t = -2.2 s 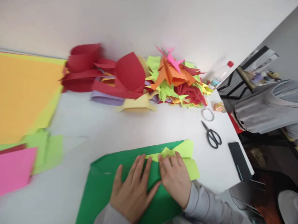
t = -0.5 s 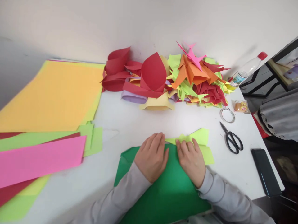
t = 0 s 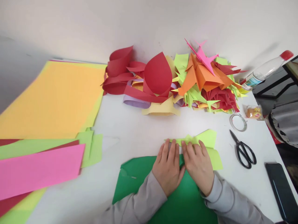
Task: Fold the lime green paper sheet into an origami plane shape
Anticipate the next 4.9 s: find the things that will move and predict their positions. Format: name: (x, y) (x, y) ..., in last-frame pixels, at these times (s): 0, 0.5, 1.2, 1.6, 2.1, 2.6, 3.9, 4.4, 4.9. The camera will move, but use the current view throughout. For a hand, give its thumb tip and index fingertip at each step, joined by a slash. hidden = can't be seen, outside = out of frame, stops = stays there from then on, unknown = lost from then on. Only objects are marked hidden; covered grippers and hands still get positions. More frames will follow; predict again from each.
left hand: (184, 163)/(179, 145) (183, 162)/(178, 144) (182, 160)/(178, 144) (184, 162)/(180, 144) (181, 158)/(177, 144) (179, 158)/(169, 140) (177, 157)/(166, 136) (176, 156)/(169, 137) (176, 157)/(175, 142)

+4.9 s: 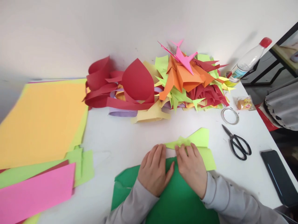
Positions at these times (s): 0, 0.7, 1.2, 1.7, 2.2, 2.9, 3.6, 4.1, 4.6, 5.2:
left hand: (170, 160)/(167, 146) (177, 163)/(174, 146) (177, 161)/(174, 145) (173, 154)/(177, 147) (178, 162)/(180, 150) (179, 160)/(179, 147) (181, 160)/(182, 146) (182, 160)/(182, 146) (181, 161)/(179, 147) (174, 156)/(177, 151)
right hand: (179, 157)/(176, 146) (180, 156)/(176, 146) (180, 159)/(178, 150) (179, 157)/(177, 152) (181, 163)/(178, 152) (186, 154)/(182, 146) (183, 151)/(184, 151) (188, 153)/(185, 146) (190, 151)/(184, 146) (182, 155)/(181, 144)

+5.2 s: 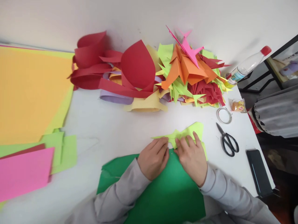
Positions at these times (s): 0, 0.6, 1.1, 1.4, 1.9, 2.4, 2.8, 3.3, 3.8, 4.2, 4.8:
left hand: (168, 148)/(171, 144) (172, 153)/(175, 142) (172, 153)/(171, 140) (166, 145)/(171, 141) (169, 150)/(173, 144) (175, 157)/(177, 145) (176, 156)/(177, 147) (176, 155)/(176, 149) (175, 155)/(173, 152) (175, 155)/(174, 151) (175, 154)/(173, 148)
right hand: (175, 149)/(175, 138) (174, 150)/(173, 137) (175, 149)/(172, 137) (174, 148)/(173, 138) (174, 148)/(173, 139) (178, 151)/(176, 141) (177, 155)/(179, 140) (179, 155)/(183, 140) (193, 153)/(199, 140) (178, 156)/(183, 139) (203, 153)/(200, 142)

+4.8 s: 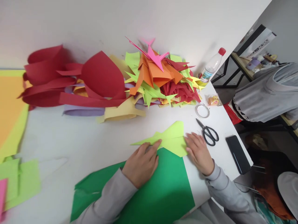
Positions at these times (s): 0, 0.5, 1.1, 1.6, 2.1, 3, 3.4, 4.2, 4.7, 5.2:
lime green folded paper plane: (168, 138) (161, 136) (163, 133) stops
left hand: (157, 155)/(157, 150) (159, 154)/(163, 145) (171, 149)/(172, 152) (172, 147)/(173, 151) (173, 146)/(172, 150) (172, 147)/(171, 150) (172, 147)/(171, 150) (172, 147)/(171, 150) (172, 146)/(172, 147) (170, 147)/(172, 147)
right hand: (186, 149)/(183, 139) (177, 154)/(175, 151) (177, 150)/(176, 149) (179, 146)/(178, 146) (178, 143)/(180, 145) (179, 143)/(182, 144) (178, 144)/(182, 142) (177, 144)/(182, 140) (177, 144)/(181, 140) (174, 145)/(180, 139)

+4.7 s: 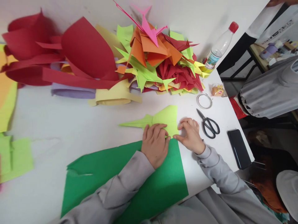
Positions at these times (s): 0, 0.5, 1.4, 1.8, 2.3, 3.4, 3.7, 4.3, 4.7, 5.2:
lime green folded paper plane: (160, 121) (161, 120) (160, 121) (160, 120) (161, 121) (166, 122) (176, 133) (174, 136) (173, 136) (170, 135)
left hand: (169, 136)/(168, 136) (167, 137)/(168, 136) (164, 138)/(169, 138) (165, 137)/(169, 137) (161, 141)/(169, 141) (151, 130)/(147, 125) (156, 138)/(160, 139) (155, 149)/(160, 145) (154, 150)/(157, 147) (157, 149)/(157, 147)
right hand: (174, 134)/(179, 130) (171, 134)/(178, 129) (180, 133)/(181, 128) (176, 134)/(178, 128) (178, 141)/(175, 141) (172, 132)/(172, 123) (164, 136)/(160, 131) (168, 149)/(163, 143) (162, 150)/(161, 149) (167, 143)/(168, 148)

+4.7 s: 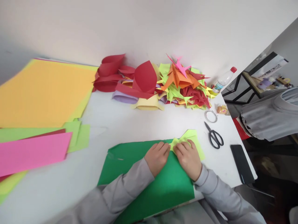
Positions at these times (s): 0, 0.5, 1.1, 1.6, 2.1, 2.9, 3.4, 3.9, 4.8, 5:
lime green folded paper plane: (184, 141) (182, 139) (178, 143) stops
left hand: (168, 150)/(170, 149) (171, 149)/(170, 149) (169, 145)/(170, 147) (168, 143)/(169, 146) (167, 143)/(165, 147) (164, 140)/(159, 145) (164, 140)/(158, 145) (173, 160)/(172, 150) (178, 164)/(174, 148) (177, 164)/(174, 147)
right hand: (175, 151)/(174, 150) (179, 146)/(179, 151) (178, 142)/(175, 142) (170, 137)/(170, 135) (170, 137)/(171, 129) (171, 136)/(175, 128) (171, 136)/(174, 129) (173, 135)/(175, 129) stops

